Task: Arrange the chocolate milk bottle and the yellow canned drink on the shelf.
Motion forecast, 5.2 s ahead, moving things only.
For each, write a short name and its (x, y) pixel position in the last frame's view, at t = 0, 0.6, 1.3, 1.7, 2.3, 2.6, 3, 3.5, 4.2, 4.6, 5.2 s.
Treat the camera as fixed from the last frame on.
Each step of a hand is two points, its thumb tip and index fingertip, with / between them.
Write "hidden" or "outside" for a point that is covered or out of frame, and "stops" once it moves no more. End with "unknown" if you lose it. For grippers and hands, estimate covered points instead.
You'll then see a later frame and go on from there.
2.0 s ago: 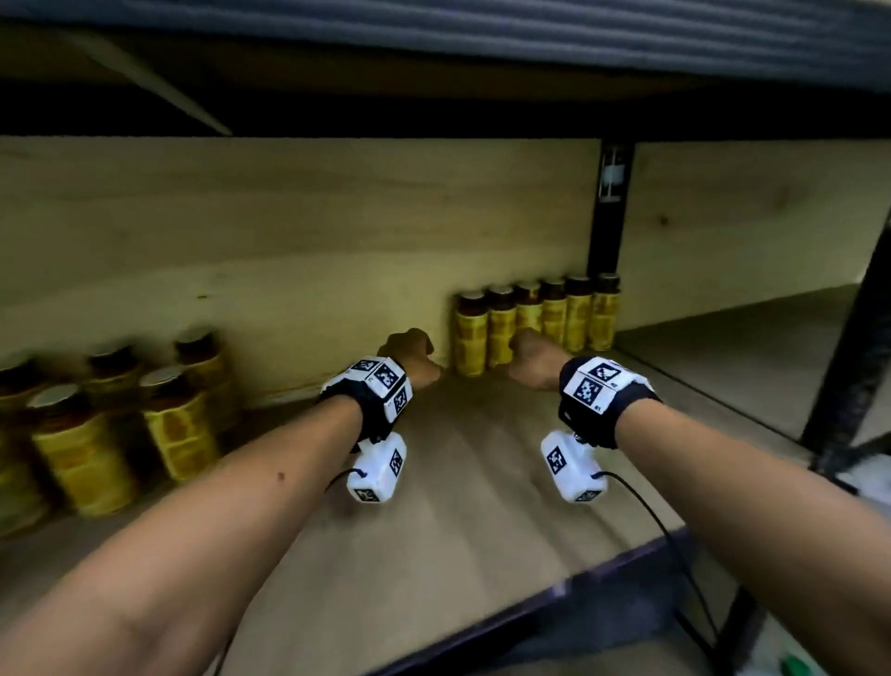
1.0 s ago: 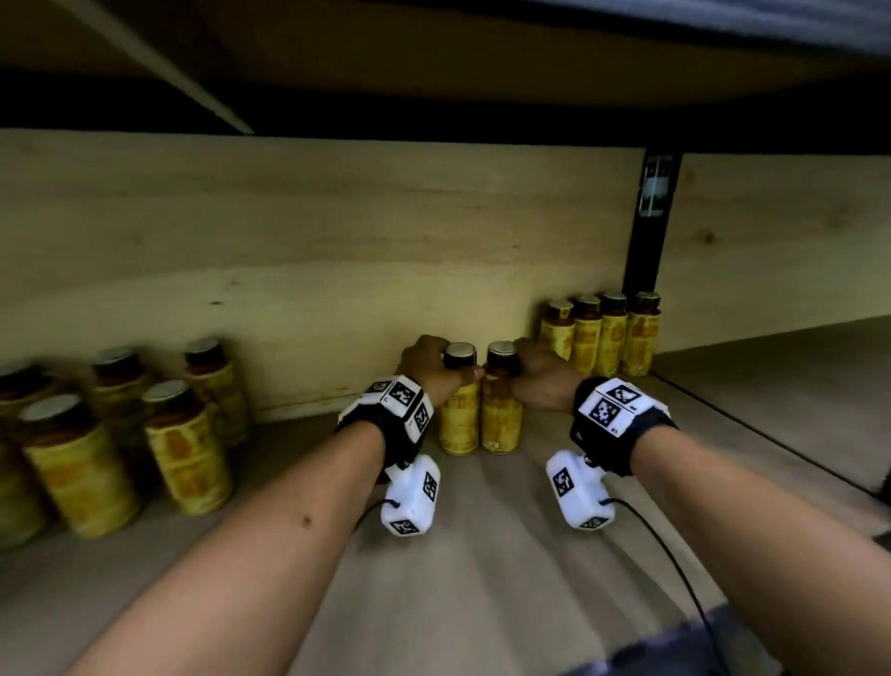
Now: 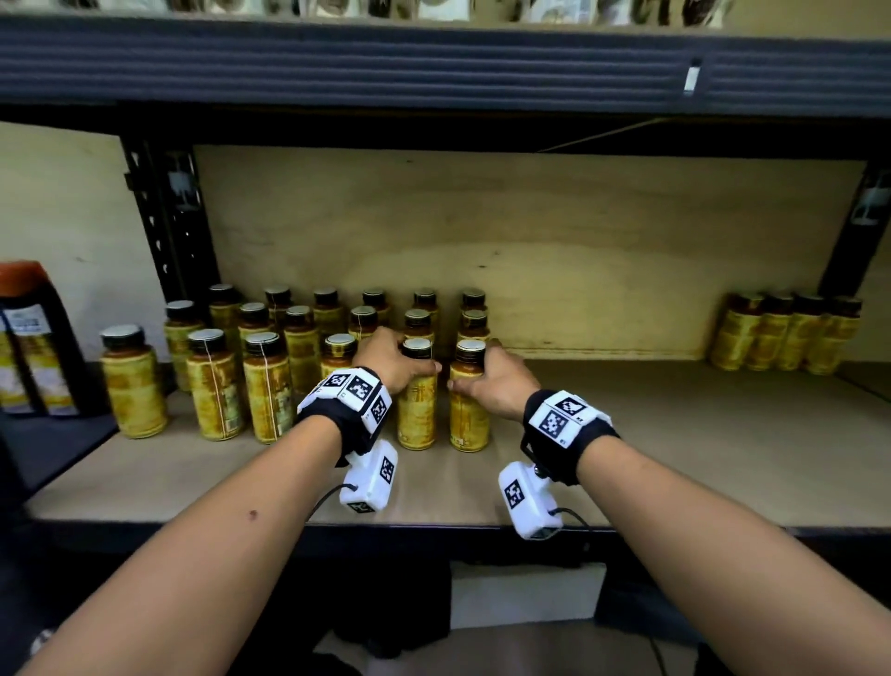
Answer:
yellow drink bottle with dark cap: (469, 397) (468, 396) (473, 396) (473, 396) (473, 396) (473, 396) (472, 394) (470, 394) (481, 370) stops
left hand: (455, 365)/(417, 357) (442, 365)/(418, 354) (436, 281)/(435, 263) unknown
right hand: (444, 384)/(465, 361) (447, 379)/(471, 360) (487, 296)/(506, 284) (459, 342)/(463, 324) (455, 340)/(469, 327) (494, 297)/(506, 289) (448, 392)/(466, 355) (454, 387)/(473, 360) (643, 367)/(652, 343) (777, 371)/(785, 361) (752, 320)/(763, 317)

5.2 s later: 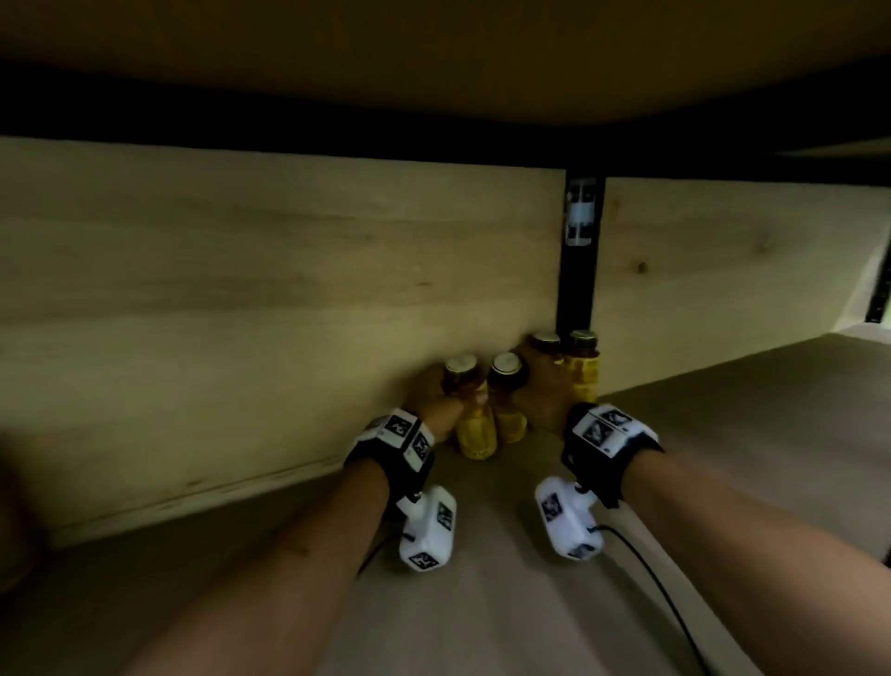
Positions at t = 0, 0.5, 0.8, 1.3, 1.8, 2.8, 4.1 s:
yellow drink bottle with dark cap: (471, 407) (224, 475) (130, 454) (120, 470) (112, 465) stops
yellow drink bottle with dark cap: (508, 399) (267, 472) (210, 465) (231, 459) (232, 448) stops
yellow drink bottle with dark cap: (546, 355) (546, 355) (546, 355) (546, 355) (546, 355) (538, 396) (87, 621)
yellow drink bottle with dark cap: (582, 365) (582, 365) (582, 365) (582, 365) (582, 365) (578, 394) (220, 575)
left hand: (484, 395)/(476, 377) (246, 442)/(233, 428) (149, 437)/(130, 435) (144, 449)/(104, 437) (219, 421)/(194, 392) (557, 386)/(549, 373) (87, 599)/(30, 578)
right hand: (486, 385)/(503, 374) (250, 455)/(260, 432) (172, 456)/(217, 412) (197, 446)/(246, 405) (301, 437)/(345, 389) (554, 401)/(555, 363) (132, 667)/(199, 523)

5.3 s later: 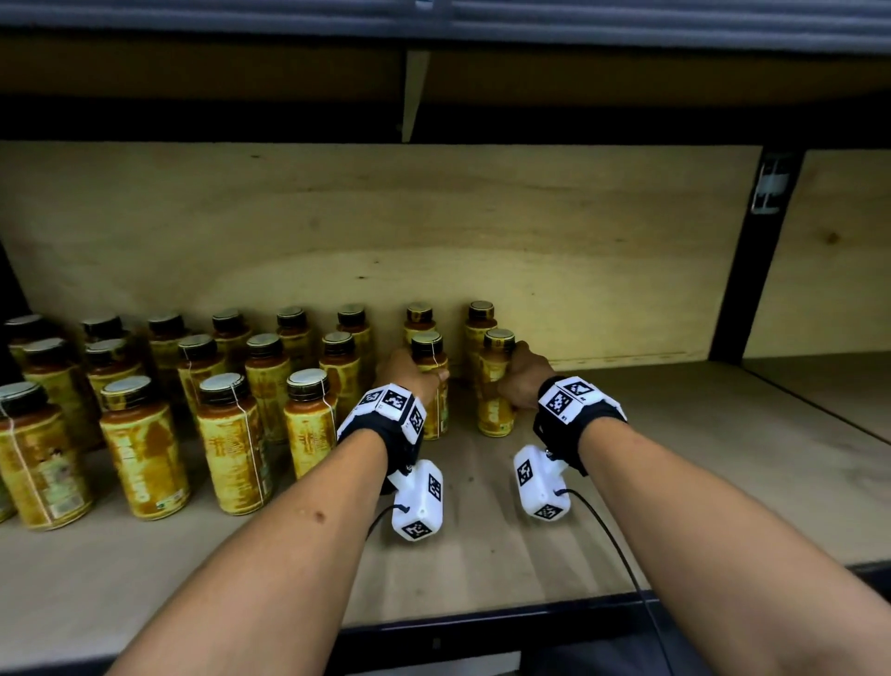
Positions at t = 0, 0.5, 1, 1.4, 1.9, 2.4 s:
yellow drink bottle with dark cap: (312, 422) (312, 422) (312, 422) (314, 437) stops
left hand: (443, 367)/(418, 358) (445, 369)/(422, 361) (260, 432)/(254, 417) (257, 488)/(234, 463) (249, 488)/(232, 470) (235, 585)/(236, 538)
right hand: (476, 392)/(508, 360) (476, 392)/(514, 361) (404, 435)/(411, 412) (297, 480)/(350, 438) (296, 479)/(363, 442) (411, 579)/(423, 541)

